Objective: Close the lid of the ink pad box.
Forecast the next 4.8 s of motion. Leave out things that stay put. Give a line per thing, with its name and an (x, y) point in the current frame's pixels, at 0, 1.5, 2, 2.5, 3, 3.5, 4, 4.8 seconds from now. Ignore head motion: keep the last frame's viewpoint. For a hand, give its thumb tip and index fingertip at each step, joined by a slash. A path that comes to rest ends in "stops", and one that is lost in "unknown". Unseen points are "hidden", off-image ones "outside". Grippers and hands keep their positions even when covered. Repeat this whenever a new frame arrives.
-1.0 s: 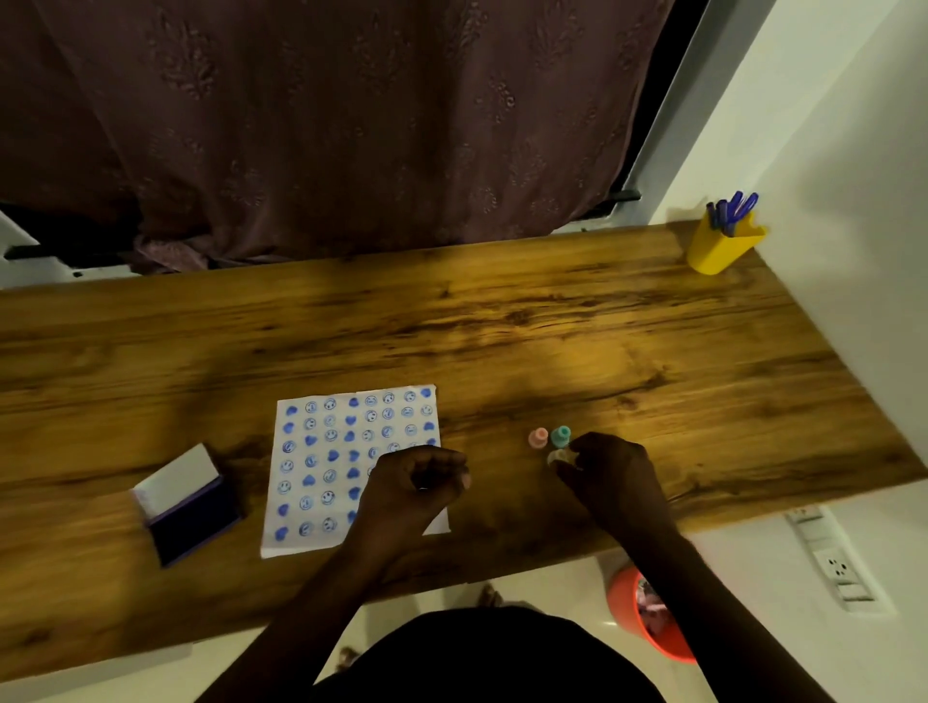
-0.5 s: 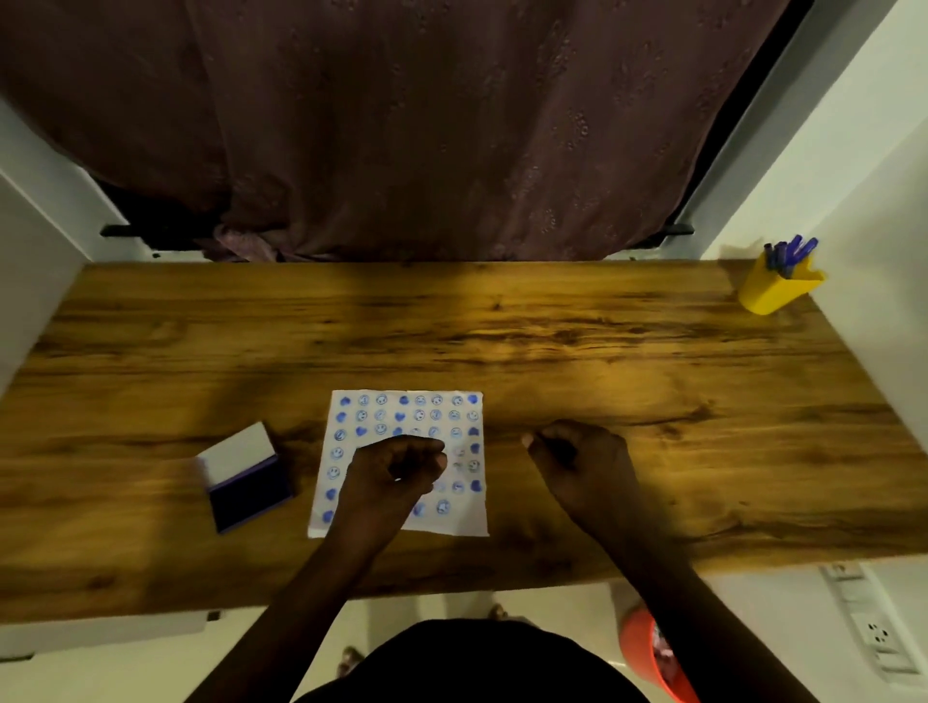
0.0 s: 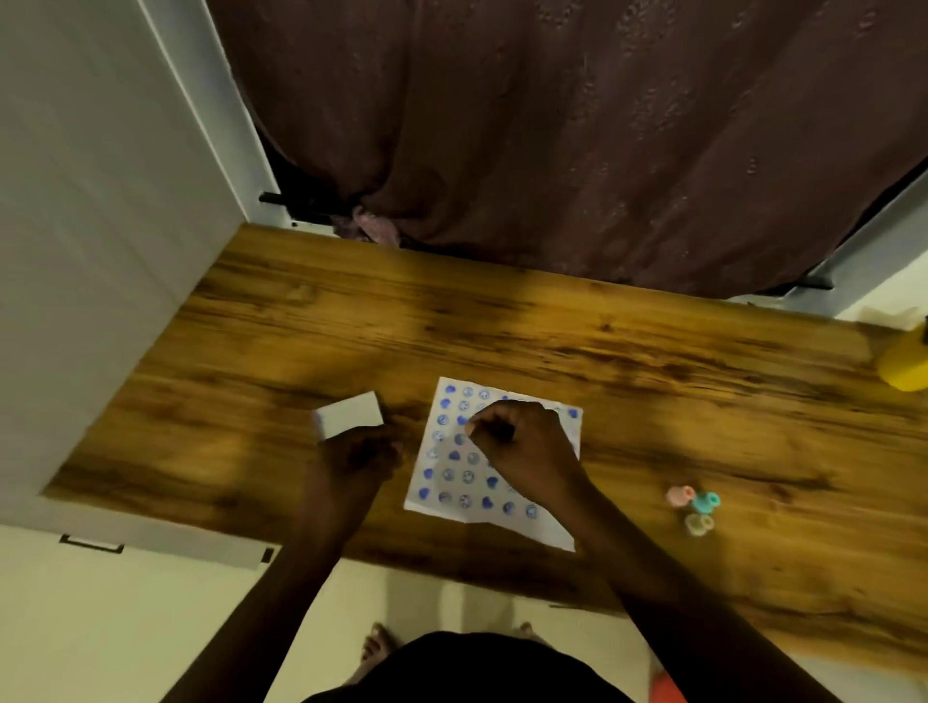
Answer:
ink pad box with white lid: (351, 426) (355, 438) (357, 458) (359, 464) (361, 464) (383, 442) (540, 410) (646, 435)
left hand: (394, 451)/(399, 445) (305, 423)/(312, 412) (302, 442)/(318, 434) (316, 464)/(321, 455) (321, 487)/(319, 466) (353, 467)/(341, 440) (506, 426)/(510, 398) (612, 443)/(615, 421)
right hand: (472, 426)/(466, 428) (382, 417)/(378, 402) (368, 422)/(389, 424) (383, 460)/(391, 441) (395, 466)/(396, 451) (421, 445)/(421, 437) (581, 429)/(585, 420) (689, 453)/(694, 442)

